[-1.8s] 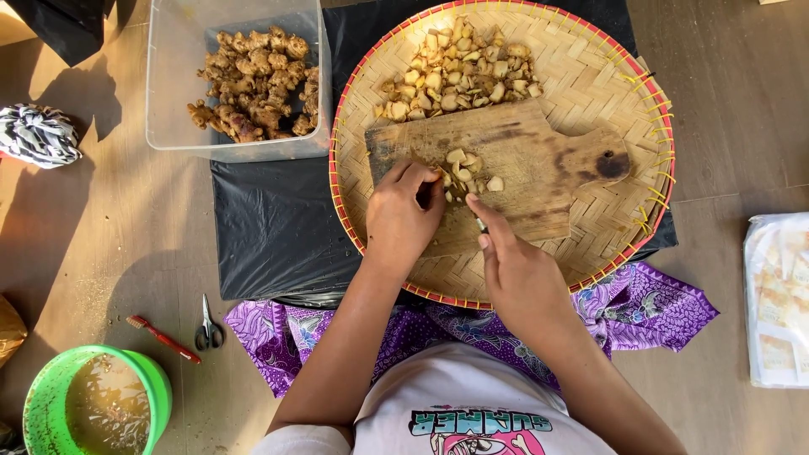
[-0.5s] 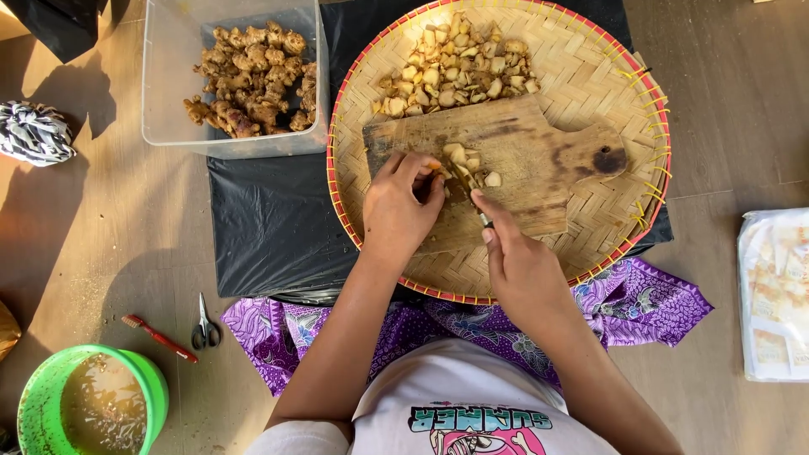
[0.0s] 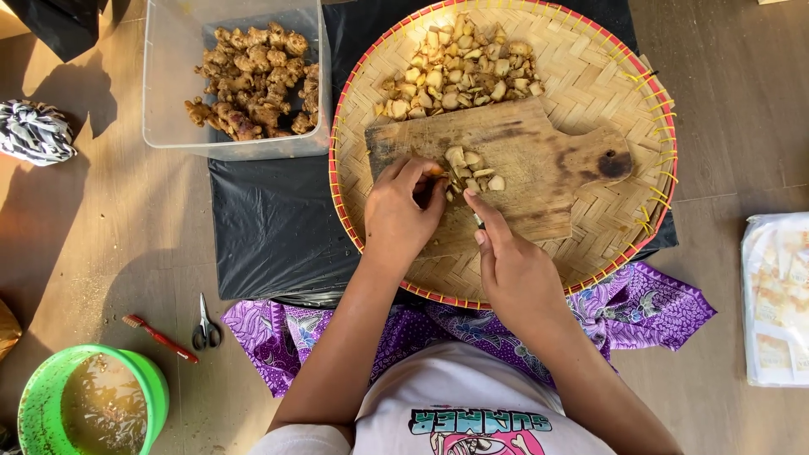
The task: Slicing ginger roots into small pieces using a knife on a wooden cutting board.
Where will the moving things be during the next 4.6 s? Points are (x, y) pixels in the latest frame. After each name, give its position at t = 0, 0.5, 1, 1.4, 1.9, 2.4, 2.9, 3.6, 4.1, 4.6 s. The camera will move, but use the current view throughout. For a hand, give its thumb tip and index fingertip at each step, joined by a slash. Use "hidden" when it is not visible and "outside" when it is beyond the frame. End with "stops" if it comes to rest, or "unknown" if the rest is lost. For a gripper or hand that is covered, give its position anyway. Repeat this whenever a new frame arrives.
wooden-handled knife: (479, 220) (484, 217) (475, 227) (458, 206) (485, 226) (460, 216) (480, 233) (460, 224) (478, 228) (461, 225)
right hand: (484, 232)/(468, 193) (493, 232)/(478, 190) (481, 243)/(466, 203) (471, 215)/(455, 178) (491, 240)/(473, 196) (474, 230)/(454, 185) (489, 254)/(475, 211) (471, 236)/(454, 197) (488, 245)/(470, 204) (475, 242)/(457, 200)

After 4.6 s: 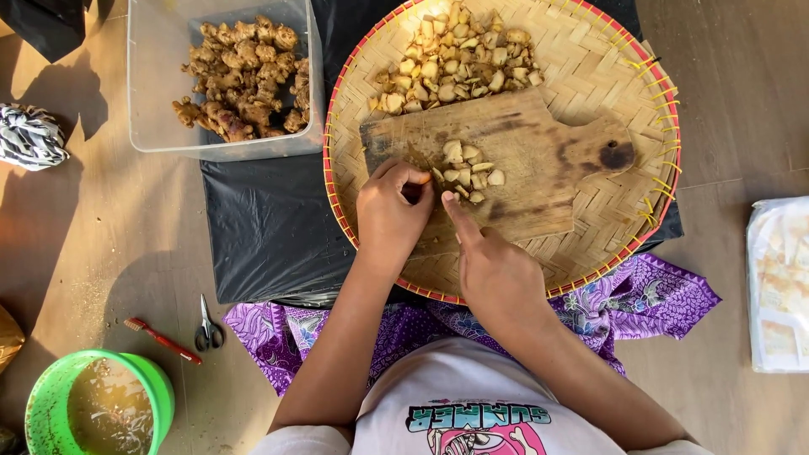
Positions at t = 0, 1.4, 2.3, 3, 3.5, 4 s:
wooden-handled knife: (456, 224) (464, 232) (470, 235) (482, 227) (477, 208) (467, 218)
left hand: (427, 183)/(425, 180) (425, 188)/(422, 186) (424, 187)/(423, 187) (425, 181)/(421, 177) (432, 209)/(467, 194) (409, 206)/(441, 167)
right hand: (471, 241)/(451, 199) (475, 247)/(452, 204) (476, 248)/(455, 213) (492, 244)/(474, 218) (481, 230)/(484, 175) (476, 241)/(478, 202)

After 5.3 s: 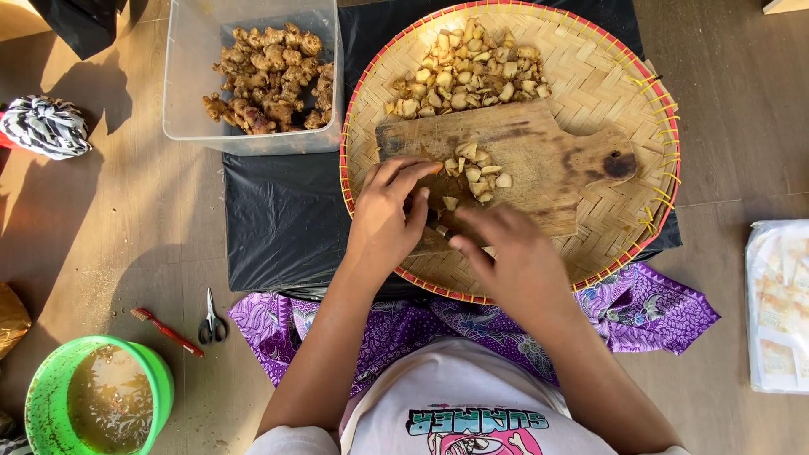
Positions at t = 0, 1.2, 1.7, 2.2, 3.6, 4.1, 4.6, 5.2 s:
handful of ginger slices: (475, 172) (486, 147) (586, 71) (570, 67) hidden hidden hidden hidden
left hand: (418, 194)/(441, 164) (473, 156)/(472, 126) (562, 72)/(579, 64) (528, 57)/(561, 42) (508, 52)/(513, 42) (459, 57)/(509, 42) (397, 112)/(410, 100) (431, 119)/(433, 103)
right hand: (458, 238)/(459, 209) (499, 167)/(499, 141) (597, 93)/(594, 67) (608, 83)/(584, 50) (554, 49)/(542, 40) (584, 68)/(545, 67) (468, 98)/(432, 89) (496, 83)/(444, 82)

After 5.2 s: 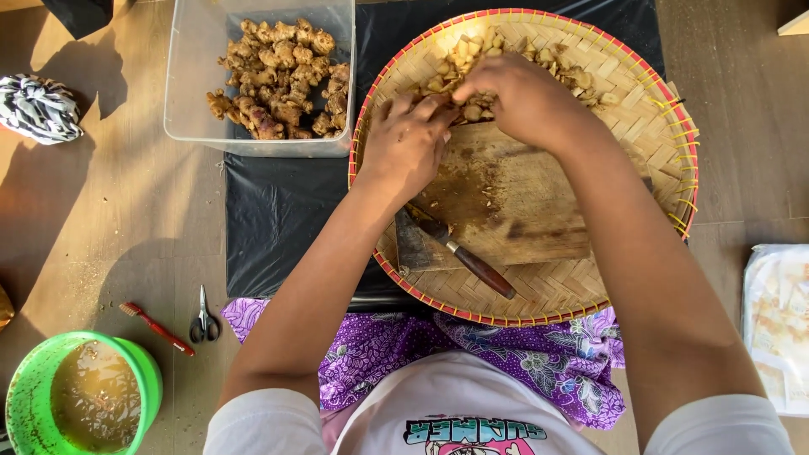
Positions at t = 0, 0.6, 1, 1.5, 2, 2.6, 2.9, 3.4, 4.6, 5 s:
wooden-handled knife: (453, 246) (453, 246) (451, 250) (470, 226) (468, 218) (445, 228) (486, 153) (475, 132) (477, 240) (474, 236)
knobby ginger root: hidden hidden hidden hidden hidden (278, 55) (358, 151) (426, 197) (437, 228) (435, 221)
left hand: (445, 134)/(448, 119) (463, 138)/(455, 100) (438, 215)/(454, 195) (409, 198)/(416, 168) (256, 78)/(269, 56) (272, 88)/(269, 51) (355, 172)/(343, 138) (423, 212)/(415, 189) (447, 250)/(443, 200) (436, 248)/(441, 200)
right hand: (512, 104)/(461, 100) (590, 120)/(549, 108) (469, 263)/(469, 221) (490, 243)/(476, 225) (467, 238)/(476, 213) (447, 239)/(456, 226) (490, 162)/(505, 167) (481, 153)/(476, 132) (485, 275)/(474, 225) (483, 268)/(473, 221)

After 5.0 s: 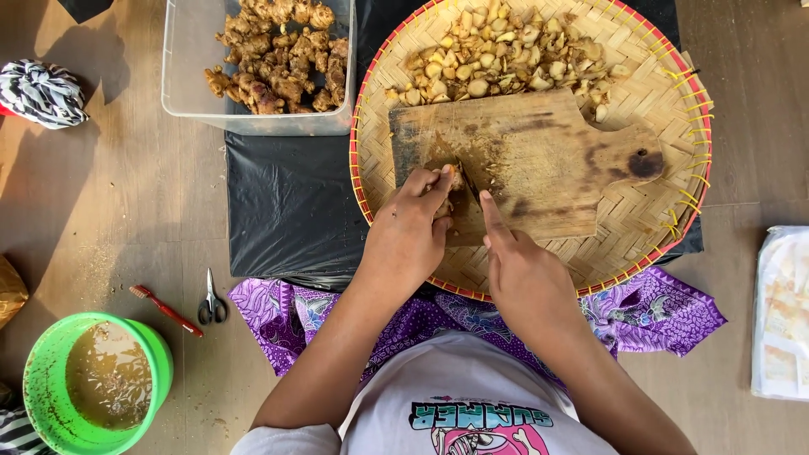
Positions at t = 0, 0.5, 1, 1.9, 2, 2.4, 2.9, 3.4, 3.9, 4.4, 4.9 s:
wooden-handled knife: (484, 210) (481, 212) (494, 212) (474, 223) (482, 226) (501, 214) (484, 192) (512, 204) stops
knobby ginger root: (444, 195) (442, 197) (442, 195) (442, 193) (446, 191) (451, 186) (452, 181) (464, 168) (473, 166) stops
left hand: (444, 222)/(450, 172) (449, 224)/(454, 170) (452, 222)/(450, 168) (448, 220)/(447, 174) (448, 219)/(451, 168) (446, 210)/(464, 168) (452, 201)/(463, 167) (454, 187)/(473, 153) (466, 183)/(478, 154) stops
right hand: (494, 243)/(483, 194) (491, 249)/(483, 199) (504, 251)/(496, 198) (483, 262)/(476, 208) (490, 262)/(484, 209) (508, 244)/(502, 190) (490, 225)/(481, 174) (517, 228)/(513, 181) stops

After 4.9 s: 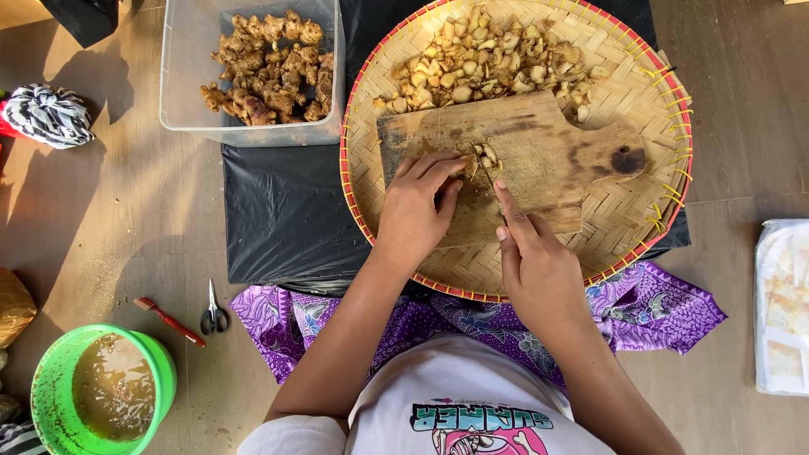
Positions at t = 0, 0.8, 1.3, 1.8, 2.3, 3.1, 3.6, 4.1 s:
wooden-handled knife: (501, 209) (498, 213) (498, 216) (487, 189) (502, 224) (482, 189) (503, 214) (493, 218)
right hand: (506, 233)/(496, 182) (505, 234)/(492, 190) (506, 239)/(491, 188) (494, 213)/(479, 165) (512, 248)/(498, 200) (489, 209)/(477, 167) (510, 240)/(499, 187) (499, 245)/(489, 192)

